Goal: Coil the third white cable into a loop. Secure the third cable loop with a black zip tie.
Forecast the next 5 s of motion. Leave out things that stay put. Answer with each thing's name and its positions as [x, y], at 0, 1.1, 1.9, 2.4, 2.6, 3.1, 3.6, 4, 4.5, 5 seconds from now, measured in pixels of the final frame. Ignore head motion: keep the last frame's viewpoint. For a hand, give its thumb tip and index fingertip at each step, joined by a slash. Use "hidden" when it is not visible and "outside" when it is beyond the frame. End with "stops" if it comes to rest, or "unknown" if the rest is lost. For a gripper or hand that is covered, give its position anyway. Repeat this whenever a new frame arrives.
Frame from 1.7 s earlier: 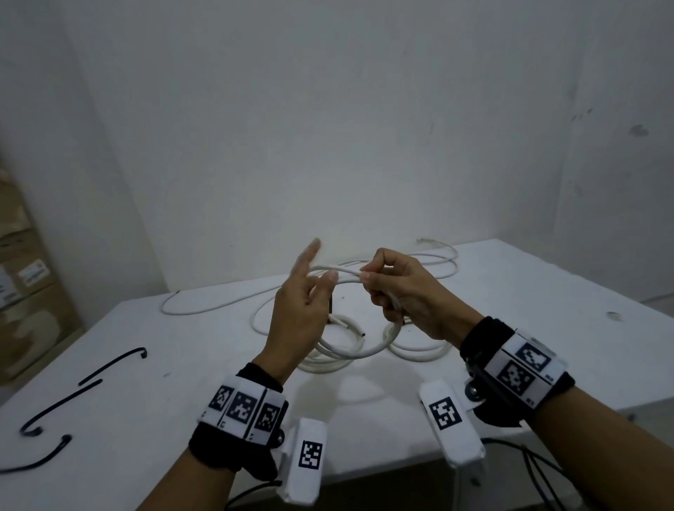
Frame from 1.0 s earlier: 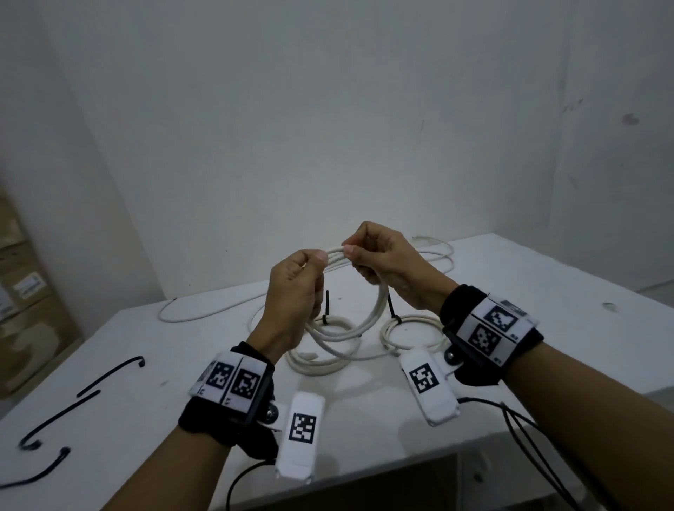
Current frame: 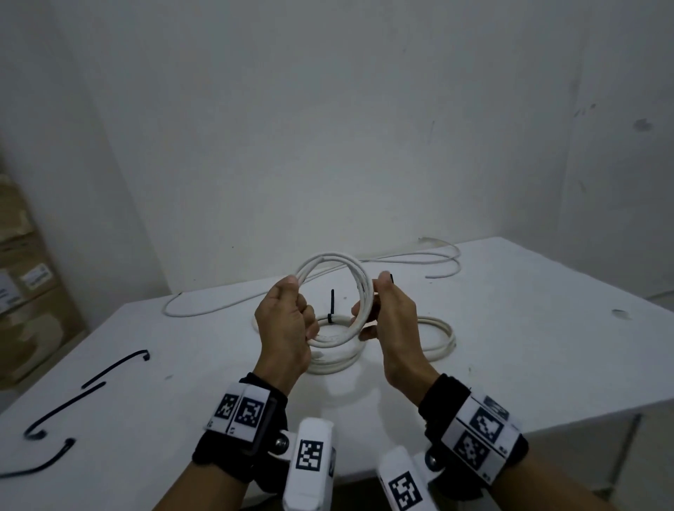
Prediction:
white cable: [334, 299] [332, 345] [251, 351] [99, 402] [26, 427] outside [152, 385] [256, 359] [309, 349] [337, 359]
black zip tie: [42, 466] [42, 466] [42, 466] [42, 466] [42, 466] [75, 454] [216, 410] [303, 407] [360, 367] [348, 332]
left hand: [295, 280]/[297, 290] [320, 300]/[319, 312] [232, 316]/[239, 335] [76, 342]/[94, 366] outside/[27, 389] outside [131, 330]/[156, 351] [245, 307]/[263, 327] [290, 309]/[291, 311] [337, 291]/[321, 311]
right hand: [378, 278]/[357, 296] [335, 296]/[333, 265] [268, 305]/[274, 319] [154, 343]/[153, 357] [116, 409]/[103, 409] [93, 453]/[94, 441] [243, 428]/[250, 424] [338, 426]/[347, 426] [397, 392]/[403, 403] [354, 345]/[353, 349]

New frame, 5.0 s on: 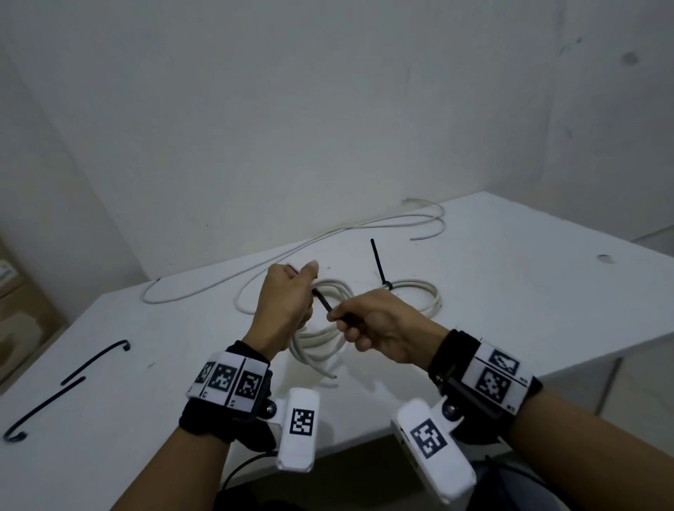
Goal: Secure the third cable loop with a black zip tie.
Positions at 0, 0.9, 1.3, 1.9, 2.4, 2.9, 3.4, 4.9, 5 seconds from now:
white cable: [318, 332] [348, 322] [349, 321] [349, 324] [349, 328] [354, 340] [361, 353] [354, 330] [349, 326]
black zip tie: [325, 303] [358, 260] [356, 268] [359, 272] [356, 282] [357, 296] [367, 302] [327, 250] [322, 251]
left hand: [313, 262]/[296, 284] [335, 263]/[353, 265] [331, 270]/[352, 267] [333, 273]/[354, 269] [334, 281]/[351, 284] [340, 285]/[355, 292] [362, 290]/[373, 293] [337, 270]/[327, 286] [333, 267]/[317, 284]
right hand: [334, 316]/[333, 320] [363, 255]/[354, 259] [360, 263]/[355, 270] [364, 265]/[353, 273] [361, 271]/[349, 270] [354, 273]/[357, 279] [358, 268]/[362, 272] [375, 297]/[362, 305] [371, 300]/[370, 311]

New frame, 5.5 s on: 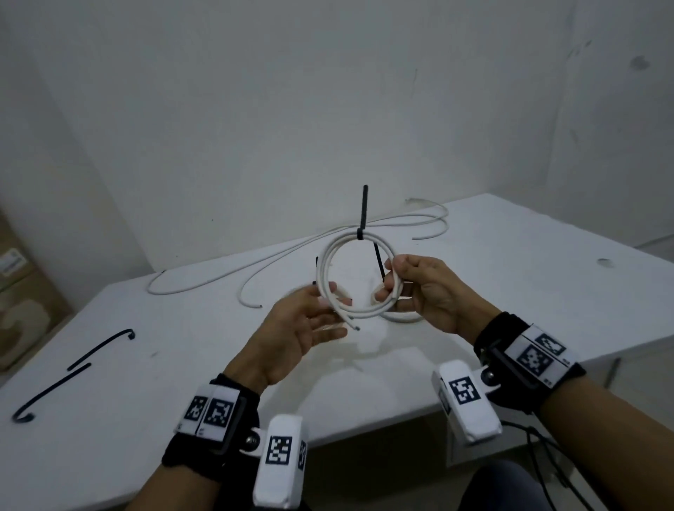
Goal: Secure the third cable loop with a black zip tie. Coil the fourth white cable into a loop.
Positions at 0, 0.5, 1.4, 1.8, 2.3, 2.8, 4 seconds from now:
white cable: [358, 274] [344, 279] [348, 297] [364, 304] [403, 284] [392, 291] [392, 291]
white cable: [345, 227] [345, 227] [345, 227] [345, 227] [345, 227] [345, 227] [266, 243]
black zip tie: [363, 211] [356, 209] [370, 237] [381, 252] [416, 254] [415, 264] [415, 264]
left hand: [331, 301]/[343, 292] [343, 301]/[342, 294] [343, 317]/[335, 306] [344, 316]/[345, 318] [391, 293]/[378, 304] [369, 273]/[354, 278] [244, 239]/[234, 253]
right hand: [390, 259]/[386, 268] [377, 264]/[374, 274] [379, 286]/[376, 300] [394, 294]/[393, 295] [435, 285]/[434, 289] [411, 253]/[423, 260] [207, 313]/[211, 298]

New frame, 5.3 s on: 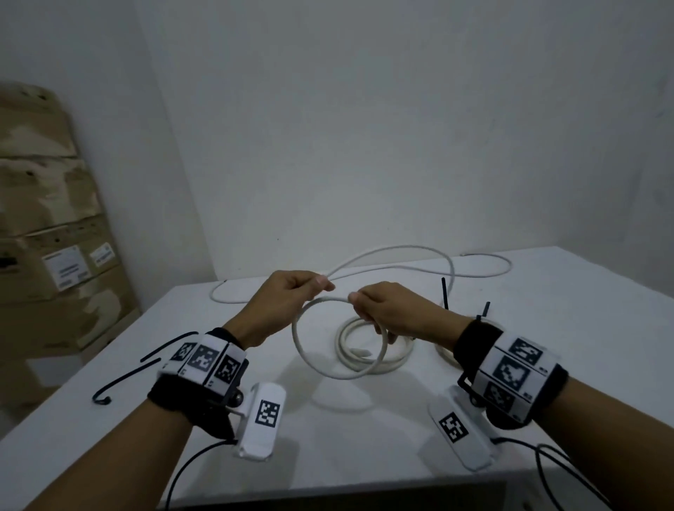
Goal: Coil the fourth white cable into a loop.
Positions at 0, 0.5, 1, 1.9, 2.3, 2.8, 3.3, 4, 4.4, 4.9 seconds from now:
white cable: [353, 295] [335, 299] [342, 301] [331, 222] [321, 208] [335, 222] [352, 265] [382, 280] [365, 312] [371, 315]
left hand: [322, 274]/[333, 288] [326, 259]/[338, 278] [312, 268]/[328, 280] [261, 215]/[272, 224] [240, 201]/[252, 204] [256, 218]/[270, 226] [280, 239]/[292, 249] [349, 271]/[372, 276] [338, 278]/[347, 295] [342, 279]/[353, 297]
right hand: [348, 290]/[367, 316] [342, 280]/[356, 254] [371, 249]/[364, 272] [402, 283]/[406, 294] [390, 307]/[372, 259] [385, 309]/[382, 312] [434, 268]/[436, 278] [355, 272]/[365, 289] [374, 264]/[394, 255] [386, 262]/[394, 268]

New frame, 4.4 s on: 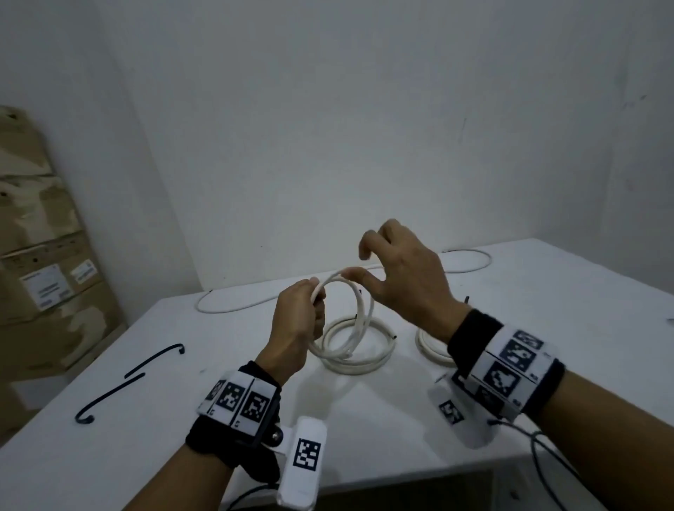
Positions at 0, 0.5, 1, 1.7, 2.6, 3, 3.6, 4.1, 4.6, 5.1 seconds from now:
white cable: [342, 314] [350, 316] [346, 318] [330, 291] [327, 291] [336, 286] [342, 301] [311, 345] [274, 402] [274, 380]
left hand: [312, 282]/[319, 299] [315, 284]/[325, 300] [310, 283]/[316, 296] [292, 276]/[295, 283] [292, 268]/[298, 278] [303, 271]/[312, 281] [312, 287]/[319, 303] [293, 301]/[298, 318] [218, 291]/[261, 350] [219, 296]/[263, 335]
right hand: [341, 267]/[363, 258] [357, 265]/[366, 269] [364, 274]/[364, 284] [370, 275]/[368, 281] [374, 287]/[370, 281] [329, 331]/[336, 331] [315, 326]/[327, 338] [298, 324]/[316, 310] [255, 354]/[247, 347] [289, 329]/[283, 345]

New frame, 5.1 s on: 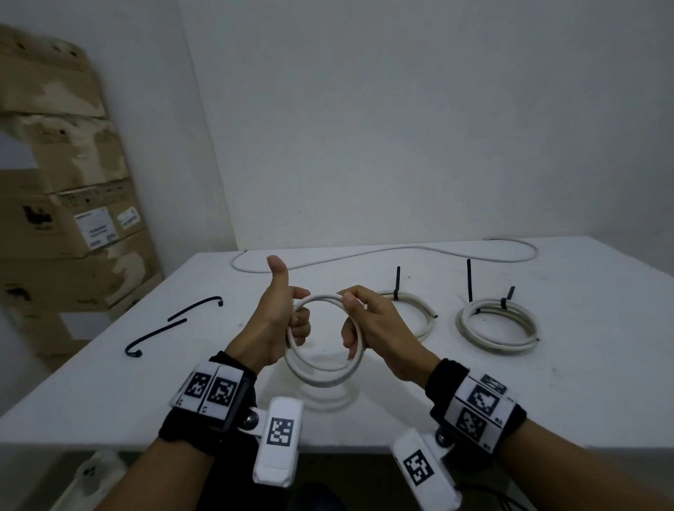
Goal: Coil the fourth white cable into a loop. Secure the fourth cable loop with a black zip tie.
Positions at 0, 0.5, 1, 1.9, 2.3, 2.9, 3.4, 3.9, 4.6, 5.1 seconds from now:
white cable: [324, 340] [339, 334] [337, 358] [359, 367] [364, 344] [362, 344] [358, 347] [260, 362] [62, 375] [163, 351]
black zip tie: [152, 334] [152, 334] [152, 334] [152, 334] [152, 334] [152, 334] [152, 334] [152, 334] [124, 353] [233, 334]
left hand: [278, 251]/[313, 296] [279, 248]/[316, 293] [290, 249]/[336, 296] [341, 276]/[344, 303] [341, 293]/[354, 311] [348, 306]/[355, 319] [339, 303]/[352, 324] [246, 318]/[254, 341] [41, 336]/[47, 360] [145, 313]/[149, 333]
right hand: [344, 292]/[335, 307] [375, 290]/[338, 334] [347, 304]/[347, 282] [342, 319]/[344, 325] [359, 289]/[358, 297] [371, 299]/[371, 307] [354, 305]/[348, 307] [258, 322]/[258, 325] [133, 360]/[136, 356] [229, 327]/[215, 322]

